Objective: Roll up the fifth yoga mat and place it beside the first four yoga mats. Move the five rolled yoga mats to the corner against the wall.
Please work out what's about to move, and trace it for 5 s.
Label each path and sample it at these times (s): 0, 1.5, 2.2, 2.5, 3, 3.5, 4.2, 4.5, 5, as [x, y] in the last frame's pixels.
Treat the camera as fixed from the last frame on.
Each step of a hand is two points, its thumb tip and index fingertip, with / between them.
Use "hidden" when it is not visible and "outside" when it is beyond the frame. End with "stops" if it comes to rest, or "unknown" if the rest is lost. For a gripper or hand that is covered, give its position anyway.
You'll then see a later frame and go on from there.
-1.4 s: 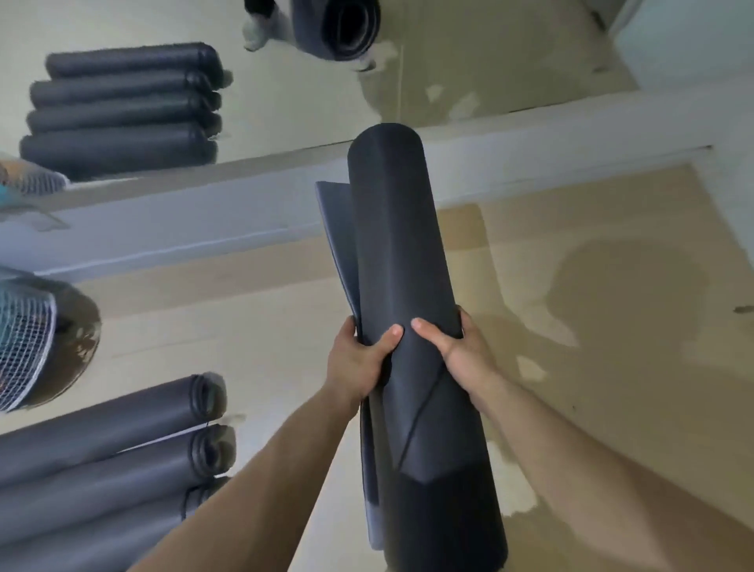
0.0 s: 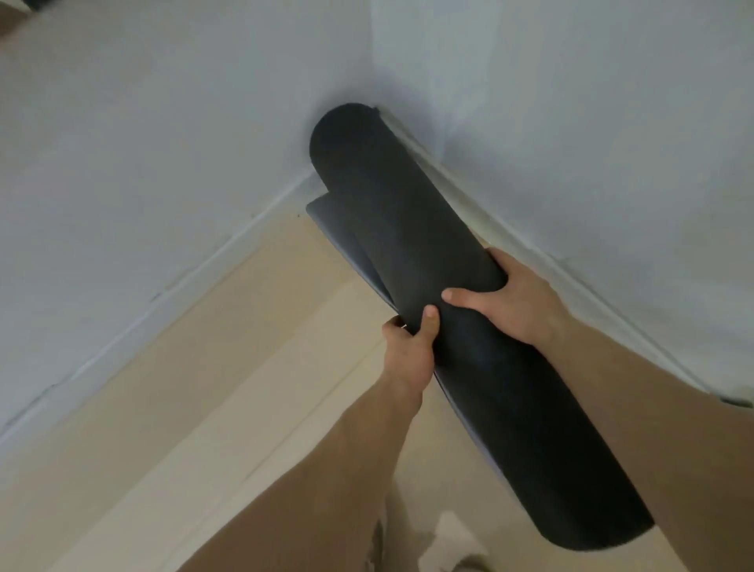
left hand: [434, 305]/[413, 318] outside unknown
right hand: [443, 291]/[468, 258] outside unknown

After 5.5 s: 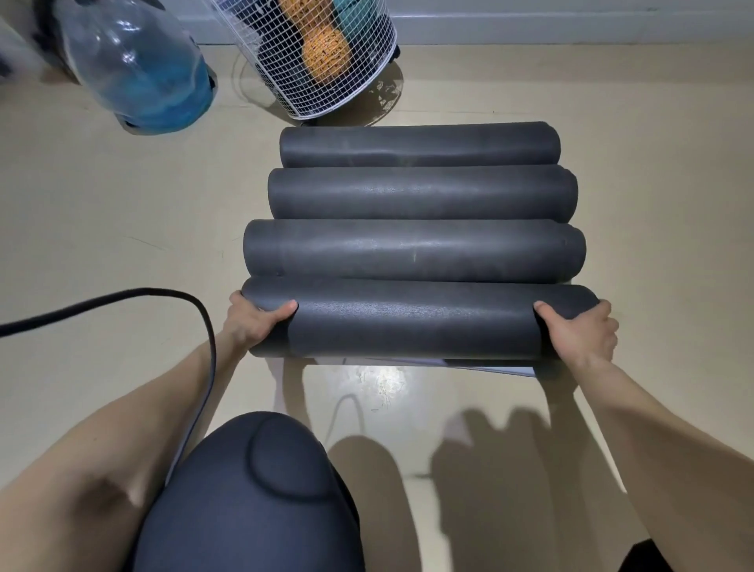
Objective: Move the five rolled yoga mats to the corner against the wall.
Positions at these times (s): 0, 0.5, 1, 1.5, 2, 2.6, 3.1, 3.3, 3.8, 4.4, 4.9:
dark gray rolled yoga mat: [418, 318] [416, 322] [414, 318] [368, 365] [337, 385] [275, 367] [635, 52] outside outside outside outside
left hand: [298, 303]/[250, 297] [290, 313]/[244, 304] [288, 327]/[291, 354] [288, 338]/[266, 368] [292, 409]/[299, 407] [271, 364]/[252, 374] outside/[531, 30] outside outside outside outside
right hand: [539, 302]/[596, 308] [451, 366]/[468, 282] [442, 360]/[423, 276] [388, 403]/[391, 329] [330, 422]/[353, 335] [268, 438]/[315, 338] outside outside outside outside outside

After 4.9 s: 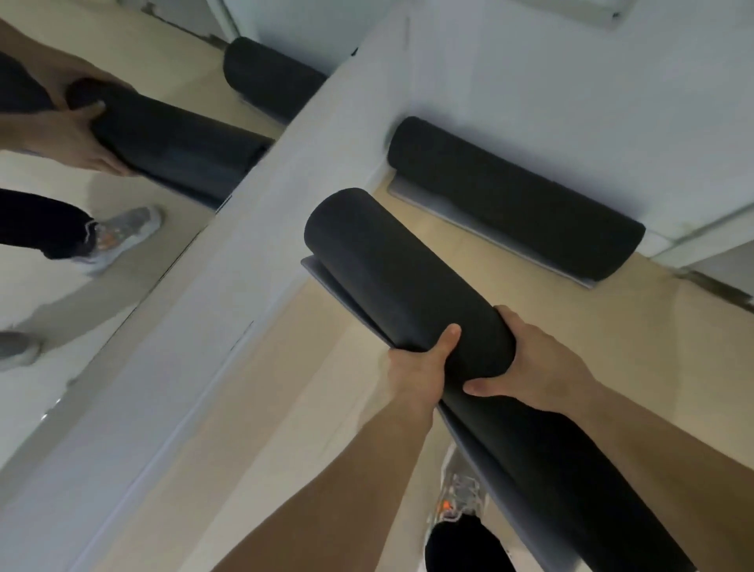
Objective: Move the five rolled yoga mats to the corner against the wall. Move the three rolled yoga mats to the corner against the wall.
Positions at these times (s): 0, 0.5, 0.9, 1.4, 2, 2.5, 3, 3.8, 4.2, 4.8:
dark gray rolled yoga mat: [471, 360] [474, 256] [478, 230] [465, 232] [465, 232] hidden hidden hidden hidden hidden
left hand: [457, 322]/[430, 341] [476, 239]/[453, 262] [468, 229]/[454, 252] [440, 245]/[423, 250] [349, 537]/[321, 527] outside outside unknown
right hand: [458, 391]/[483, 315] [475, 277]/[490, 226] [477, 252]/[482, 203] [494, 243]/[492, 205] [369, 483]/[334, 440] outside outside outside outside outside

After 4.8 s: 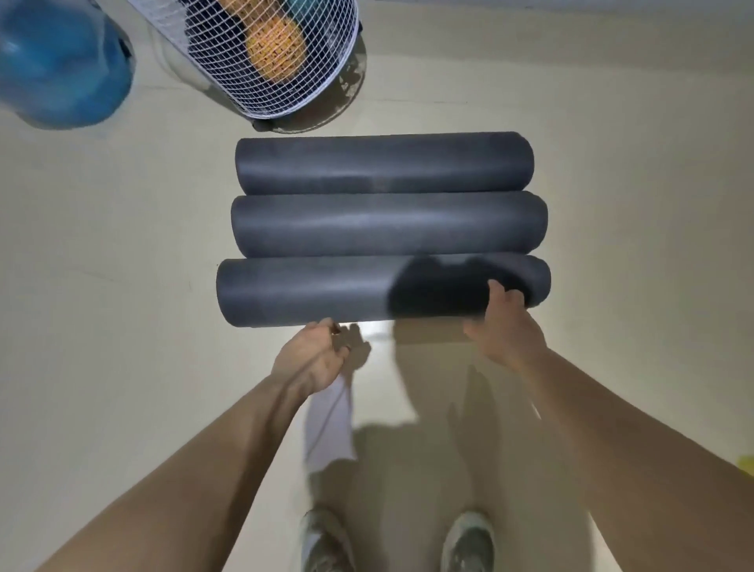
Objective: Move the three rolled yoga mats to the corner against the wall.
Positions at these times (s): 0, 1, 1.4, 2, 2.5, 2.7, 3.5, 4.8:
gray rolled yoga mat: [383, 288] [386, 277] [388, 281] [372, 286] [392, 290] [394, 289] [325, 355] [571, 300]
left hand: [343, 343]/[334, 330] [269, 289]/[216, 289] [280, 293]/[225, 297] [263, 284]/[217, 294] [271, 300]/[220, 273] [273, 300]/[222, 273] [256, 355]/[270, 390] [746, 290]/[602, 261]
right hand: [468, 322]/[496, 279] [495, 288]/[543, 279] [493, 288]/[551, 278] [469, 301]/[519, 282] [434, 341]/[450, 265] [405, 344]/[396, 265] [306, 396]/[321, 327] [735, 368]/[708, 237]

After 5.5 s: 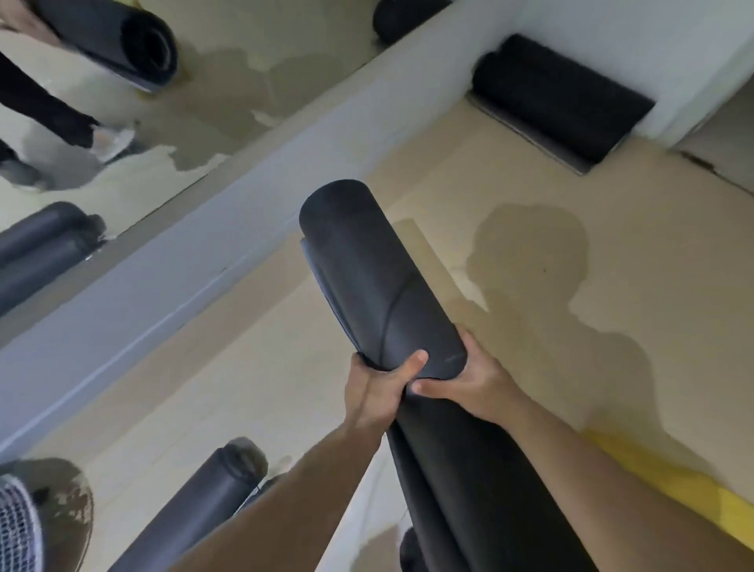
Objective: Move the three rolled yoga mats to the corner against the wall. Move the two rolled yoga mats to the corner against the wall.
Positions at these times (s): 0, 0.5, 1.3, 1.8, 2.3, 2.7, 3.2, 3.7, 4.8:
gray rolled yoga mat: [424, 372] [512, 207] [530, 135] [516, 135] [520, 121] [516, 120] [516, 120] hidden hidden
left hand: [425, 354]/[393, 350] [528, 171]/[487, 192] [536, 109]/[515, 125] [527, 118]/[507, 135] [515, 116]/[501, 125] [491, 117]/[476, 126] [431, 209]/[412, 222] [389, 491]/[371, 510] outside
right hand: [412, 392]/[431, 333] [514, 189]/[528, 180] [535, 110]/[538, 112] [526, 128]/[533, 111] [534, 116]/[536, 101] [520, 98]/[510, 89] [438, 182]/[417, 176] [358, 400]/[323, 399] outside

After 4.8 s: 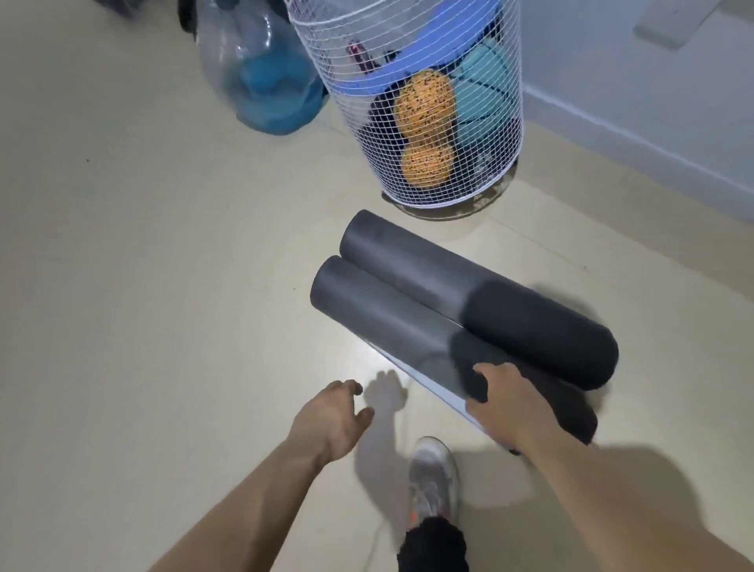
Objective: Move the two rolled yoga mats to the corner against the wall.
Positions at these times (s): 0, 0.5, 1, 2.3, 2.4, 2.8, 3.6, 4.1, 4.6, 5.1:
gray rolled yoga mat: [445, 348] [445, 348] [438, 344] [435, 342] [440, 346] [412, 347] [324, 356] [327, 348] [393, 433] outside
left hand: [368, 403]/[357, 384] [389, 357]/[389, 348] [380, 314]/[372, 285] [356, 308]/[330, 269] [356, 305]/[327, 264] [339, 316]/[306, 308] [290, 336]/[291, 361] [304, 350]/[293, 344] [382, 471]/[351, 425] outside
right hand: [469, 398]/[479, 365] [486, 421]/[516, 403] [526, 410]/[566, 421] [482, 407]/[560, 392] [460, 412]/[521, 363] [400, 403]/[441, 363] [290, 380]/[334, 358] [291, 381]/[335, 349] [353, 537]/[424, 471] outside

